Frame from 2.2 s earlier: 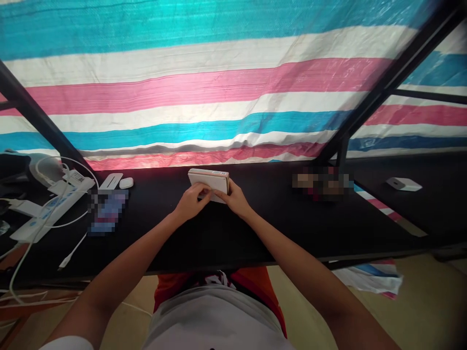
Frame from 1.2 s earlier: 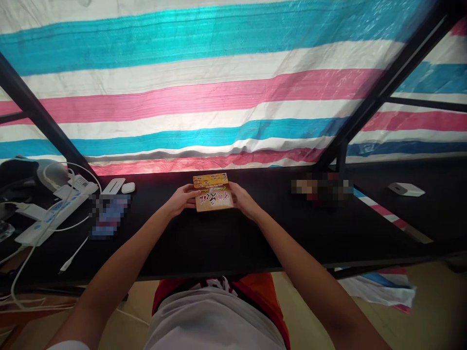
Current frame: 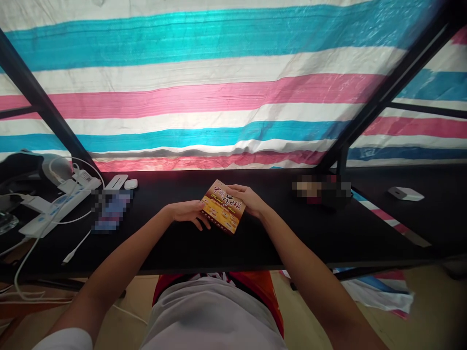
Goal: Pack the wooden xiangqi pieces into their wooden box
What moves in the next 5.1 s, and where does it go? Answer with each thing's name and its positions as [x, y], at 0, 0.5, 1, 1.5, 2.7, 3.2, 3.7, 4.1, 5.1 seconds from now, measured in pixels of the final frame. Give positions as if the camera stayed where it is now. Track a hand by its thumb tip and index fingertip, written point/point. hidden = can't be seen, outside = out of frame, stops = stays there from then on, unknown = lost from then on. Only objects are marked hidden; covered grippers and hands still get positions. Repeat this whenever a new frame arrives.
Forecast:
box lid with yellow printed top and white inside: [223, 206] [218, 194] [213, 208] [212, 208] [221, 189] [245, 165] [231, 180] [236, 179] [237, 180]
shallow box tray of xiangqi pieces: hidden hidden hidden hidden [214, 213] [214, 208] [212, 204] [207, 199] [207, 199]
left hand: [209, 206]/[218, 213] [211, 196]/[212, 197] [205, 209]/[192, 217] [206, 209]/[194, 216] [204, 187]/[202, 186] [215, 222]/[218, 197] [211, 221]/[211, 191] [207, 209]/[206, 186] [203, 211]/[204, 187]
right hand: [228, 190]/[224, 187] [229, 187]/[227, 184] [221, 204]/[220, 193] [219, 204]/[221, 195] [239, 181]/[235, 175] [248, 178]/[250, 182] [239, 189]/[242, 187] [243, 190]/[243, 184] [217, 210]/[213, 192]

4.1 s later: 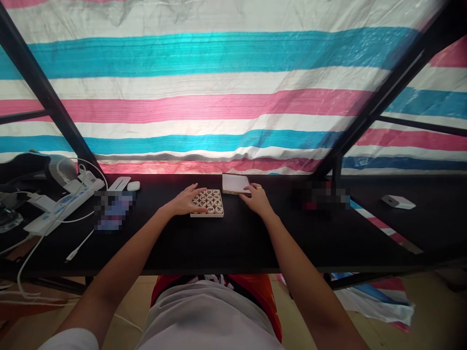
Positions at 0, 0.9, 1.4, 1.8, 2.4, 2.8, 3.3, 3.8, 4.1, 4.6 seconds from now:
left hand: [207, 212]/[206, 190] [203, 214]/[205, 191] [204, 213]/[205, 191] [205, 212]/[205, 191] [206, 211]/[205, 190] [193, 189]/[194, 188] [196, 194]/[192, 201] [194, 196]/[192, 195] [193, 196]/[191, 187] [194, 192]/[194, 188]
right hand: [242, 194]/[242, 189] [216, 214]/[213, 195] [213, 211]/[212, 195] [211, 211]/[212, 194] [211, 209]/[212, 194] [222, 197]/[219, 192] [225, 203]/[217, 196] [228, 196]/[225, 188] [230, 198]/[231, 196] [230, 198]/[227, 198]

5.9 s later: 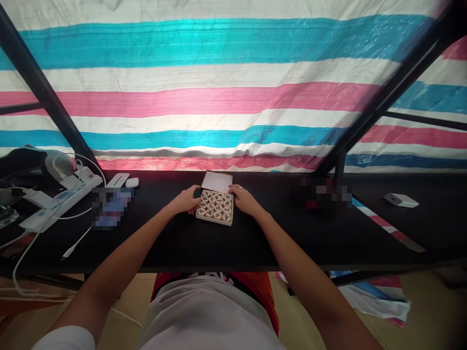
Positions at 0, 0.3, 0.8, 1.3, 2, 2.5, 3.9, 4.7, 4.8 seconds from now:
left hand: [201, 200]/[201, 188] [201, 201]/[201, 189] [200, 199]/[199, 188] [199, 196]/[195, 185] [204, 196]/[204, 192] [206, 209]/[207, 201] [202, 206]/[202, 205] [204, 200]/[203, 199] [206, 203]/[205, 203]
right hand: [239, 199]/[227, 196] [238, 197]/[226, 194] [225, 192]/[221, 191] [231, 188]/[224, 183] [225, 193]/[222, 188] [225, 203]/[226, 198] [227, 196]/[225, 197] stops

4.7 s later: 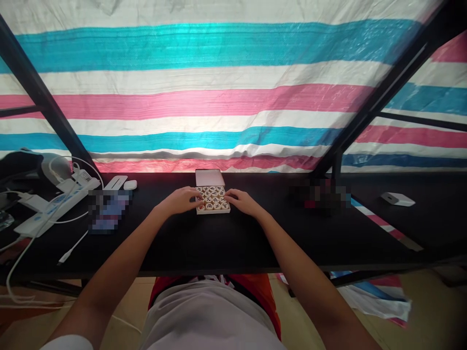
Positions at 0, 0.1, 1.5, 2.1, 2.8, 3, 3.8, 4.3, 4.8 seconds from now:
left hand: [202, 201]/[201, 200] [204, 205]/[203, 204] [190, 199]/[186, 198] [203, 202]/[204, 201] [194, 199]/[192, 198] [190, 204]/[187, 204] [201, 199]/[205, 198] [201, 198]/[208, 193] [197, 192]/[198, 191]

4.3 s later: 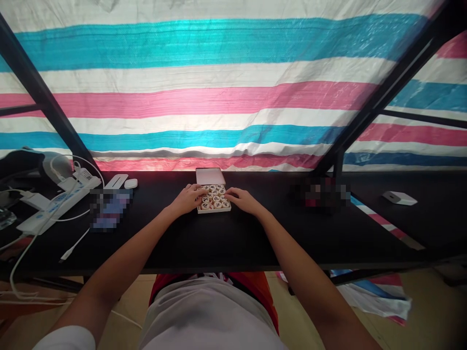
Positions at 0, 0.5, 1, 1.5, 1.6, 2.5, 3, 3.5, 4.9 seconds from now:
round wooden xiangqi piece: hidden [199, 189] [190, 204] hidden hidden hidden hidden hidden hidden
left hand: [201, 198]/[208, 192] [198, 191]/[198, 191] [191, 203]/[191, 205] [208, 203]/[201, 203] [210, 207]/[202, 205] [194, 211]/[192, 204] [196, 212]/[192, 209] [194, 204]/[188, 206] [189, 209]/[185, 207]

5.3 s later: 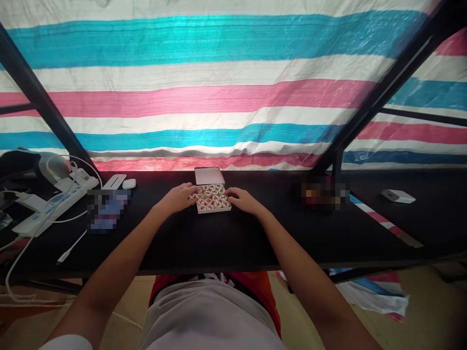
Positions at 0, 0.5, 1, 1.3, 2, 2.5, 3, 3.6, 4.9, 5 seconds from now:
left hand: [199, 199]/[199, 196] [209, 202]/[213, 200] [197, 210]/[195, 205] [192, 213]/[187, 209] [208, 201]/[207, 199] [213, 209]/[211, 208] [190, 219]/[187, 218] [189, 205]/[189, 207] [214, 207]/[214, 207] [214, 207]/[216, 204]

